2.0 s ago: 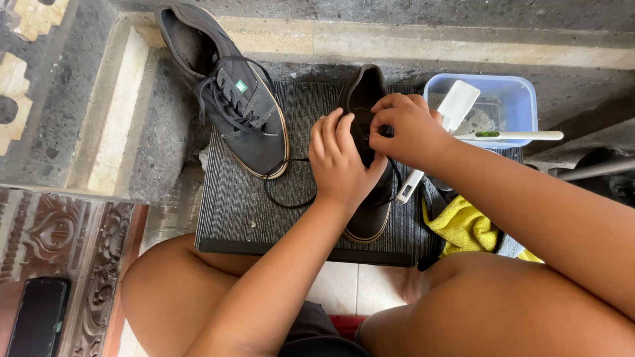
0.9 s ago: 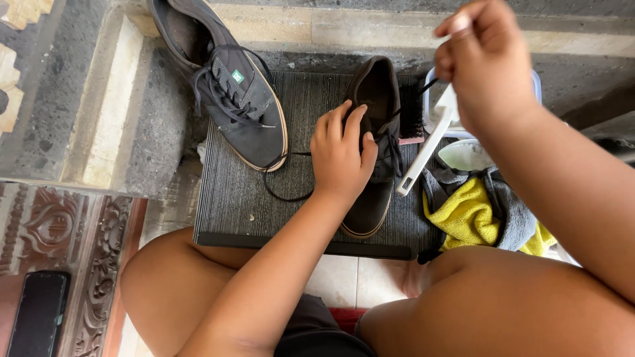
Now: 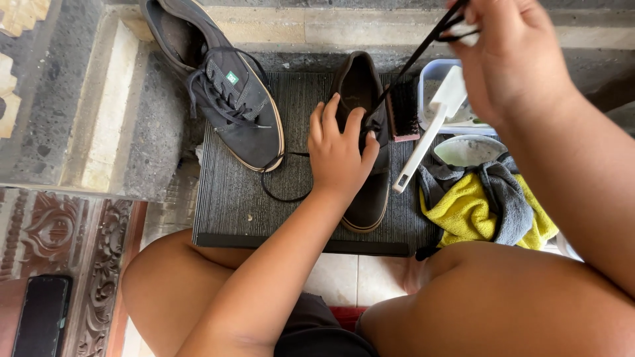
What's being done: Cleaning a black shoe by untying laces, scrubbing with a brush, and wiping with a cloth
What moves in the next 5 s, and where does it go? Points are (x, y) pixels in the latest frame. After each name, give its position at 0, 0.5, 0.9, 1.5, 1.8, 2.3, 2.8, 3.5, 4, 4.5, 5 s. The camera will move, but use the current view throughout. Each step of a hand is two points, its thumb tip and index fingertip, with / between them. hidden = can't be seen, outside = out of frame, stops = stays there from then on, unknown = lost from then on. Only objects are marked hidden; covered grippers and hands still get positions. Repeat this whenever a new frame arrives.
black shoelace: (392, 87) (379, 124) (380, 132) (383, 114) (375, 124) (368, 142) (354, 151) (359, 147) (361, 147) (369, 144) (373, 128)
left hand: (368, 136)/(360, 112) (373, 136)/(357, 116) (371, 136)/(357, 116) (378, 131)/(351, 104) (344, 144)/(332, 110) (326, 171)/(320, 154) (301, 150)/(309, 144) (340, 126)/(340, 131) (343, 124)/(341, 133) (354, 124)/(347, 122) (359, 120)/(349, 106)
right hand: outside/(488, 27) (393, 131)/(410, 119) (390, 132)/(397, 154) (394, 69)/(402, 81) (401, 78)/(403, 93) (390, 121)/(393, 116) (377, 119)/(366, 104) (364, 118)/(361, 117) (364, 119)/(362, 119) (364, 122)/(364, 118) (377, 85)/(378, 86)

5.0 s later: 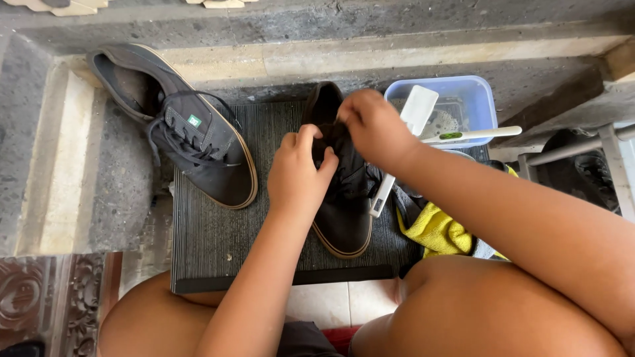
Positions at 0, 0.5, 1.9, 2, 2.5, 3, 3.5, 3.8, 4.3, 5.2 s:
black shoe: (342, 171) (341, 168) (333, 164) (331, 165) (333, 163) (334, 163) (335, 166) (334, 167) (330, 162) (333, 178)
black shoelace: (342, 154) (357, 117) (355, 141) (359, 142) (353, 163) (352, 128) (347, 133) (343, 127) (343, 132) (327, 160)
left hand: (327, 150)/(315, 137) (337, 155)/(321, 137) (339, 181)/(299, 142) (339, 183)/(304, 141) (355, 188)/(313, 137) (350, 189)/(318, 140) (355, 189)/(304, 142) (359, 187)/(303, 145) (357, 186)/(300, 144) (325, 153)/(321, 156)
right hand: (342, 112)/(343, 113) (406, 36)/(399, 37) (419, 40)/(412, 46) (369, 88)/(377, 69) (334, 110)/(346, 136) (346, 74)/(351, 93) (354, 134)/(348, 119) (373, 136)/(368, 127) (343, 104)/(348, 109) (310, 145)/(311, 169)

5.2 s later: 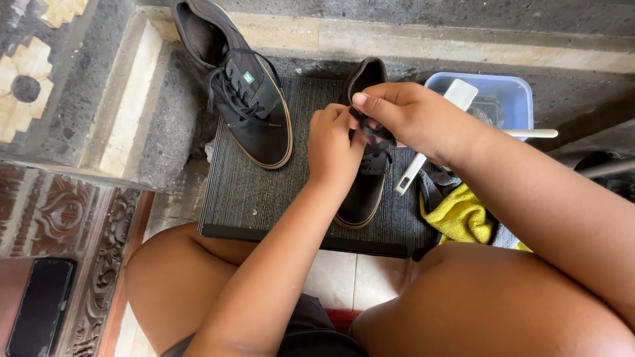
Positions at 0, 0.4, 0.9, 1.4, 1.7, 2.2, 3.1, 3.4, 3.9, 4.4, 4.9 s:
black shoelace: (367, 127) (360, 106) (361, 119) (359, 104) (359, 112) (368, 91) (370, 124) (367, 128) (375, 134) (375, 136) (379, 123)
left hand: (363, 125)/(359, 127) (349, 106)/(359, 109) (358, 108)/(371, 99) (348, 101)/(360, 96) (354, 96)/(367, 92) (344, 93)/(364, 115) (337, 147)/(334, 145) (332, 160)/(324, 172) (370, 142)/(357, 141) (366, 143)/(363, 143) (359, 137)/(364, 133)
right hand: (358, 103)/(354, 127) (371, 104)/(364, 103) (373, 120)/(374, 114) (372, 114)/(384, 107) (366, 111)/(371, 101) (407, 60)/(400, 47) (420, 69)/(435, 51) (397, 106)/(414, 82) (375, 120)/(378, 124) (384, 114)/(381, 103) (387, 78)/(384, 73)

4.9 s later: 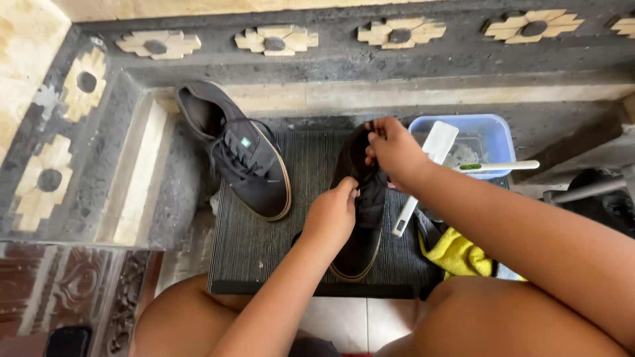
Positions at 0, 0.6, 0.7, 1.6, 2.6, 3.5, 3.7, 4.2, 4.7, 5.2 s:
black shoe: (365, 196) (352, 198) stops
black shoelace: (368, 178) (354, 180) (354, 182) (354, 183) (362, 164) (350, 170) (349, 169) (354, 175) (352, 173) (345, 175)
left hand: (350, 195)/(355, 190) (335, 211)/(341, 201) (340, 213)/(343, 207) (339, 181)/(345, 169) (354, 169)/(360, 163) (348, 170)/(349, 162) (348, 172)/(349, 163) (353, 177)/(356, 166) (341, 173)/(338, 174) (317, 183)/(318, 182)
right hand: (371, 137)/(368, 132) (360, 123)/(355, 123) (357, 129)/(355, 125) (369, 178)/(380, 163) (361, 166)/(366, 152) (358, 177)/(360, 170) (357, 180)/(358, 176) (355, 178)/(347, 156) (358, 177)/(360, 170) (377, 154)/(374, 154)

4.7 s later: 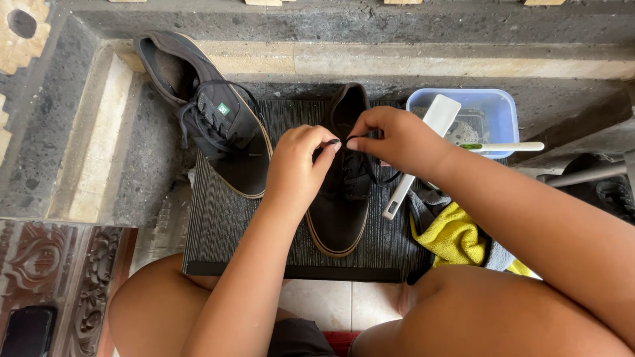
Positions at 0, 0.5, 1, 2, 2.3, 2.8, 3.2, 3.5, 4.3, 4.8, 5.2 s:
black shoe: (341, 173) (341, 173) (341, 173) (341, 173) (341, 173) (354, 160) (344, 79) (348, 77) (339, 88) (335, 82) (338, 79)
black shoelace: (344, 142) (337, 144) (346, 150) (343, 152) (349, 149) (351, 82) (351, 82) (351, 82) (317, 86) (291, 91) (291, 91)
pink shoe brush: hidden (387, 158) (387, 158) (387, 158) (387, 158) (391, 139) (390, 137) (390, 129) (384, 143) (384, 109) (426, 41)
left hand: (332, 142)/(329, 142) (306, 153)/(307, 152) (325, 152)/(304, 181) (313, 171)/(302, 189) (339, 184)/(298, 145) (365, 159)/(326, 115) (360, 87)/(311, 56) (362, 79)/(314, 35) (307, 100)/(305, 97) (365, 161)/(333, 120) (357, 157)/(331, 116)
right hand: (351, 147)/(354, 140) (374, 121)/(369, 121) (362, 127)/(378, 133) (369, 105)/(382, 112) (392, 130)/(388, 127) (391, 160)/(393, 132) (393, 169)/(379, 153) (397, 165)/(380, 153) (386, 159)/(376, 134) (398, 117)/(386, 106) (446, 71)/(455, 54)

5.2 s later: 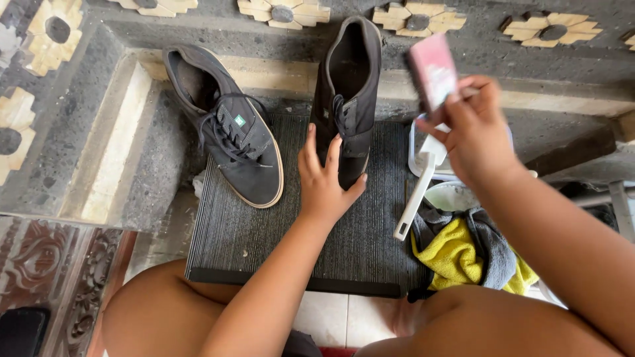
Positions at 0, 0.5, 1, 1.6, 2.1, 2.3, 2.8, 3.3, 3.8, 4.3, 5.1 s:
black shoe: (347, 101) (334, 101) (341, 107) (339, 108) (340, 107) (341, 103) (337, 104) (344, 108) (345, 106) (347, 106) (332, 102)
pink shoe brush: (434, 74) (395, 118) (364, 79) (366, 105) (372, 141) (371, 164) (376, 182) (399, 136) (390, 148) stops
yellow and grey cloth: (466, 251) (466, 251) (466, 251) (466, 251) (466, 251) (466, 251) (466, 251) (466, 251) (466, 251) (486, 251) (473, 278)
left hand: (361, 175)/(339, 135) (353, 184)/(315, 135) (355, 185)/(323, 141) (357, 183)/(324, 138) (357, 183)/(324, 139) (358, 186)/(319, 138) (355, 186)/(319, 144) (363, 179)/(327, 142) (358, 181)/(338, 147) (363, 183)/(336, 146) (349, 194)/(294, 138)
right hand: (449, 101)/(458, 87) (387, 136)/(413, 126) (374, 108)/(364, 66) (381, 121)/(394, 73) (384, 172)/(394, 147) (387, 189)/(388, 160) (391, 188)/(377, 164) (396, 168)/(411, 125) (423, 177)/(444, 187) (417, 246)/(430, 229) (419, 248)/(396, 244)

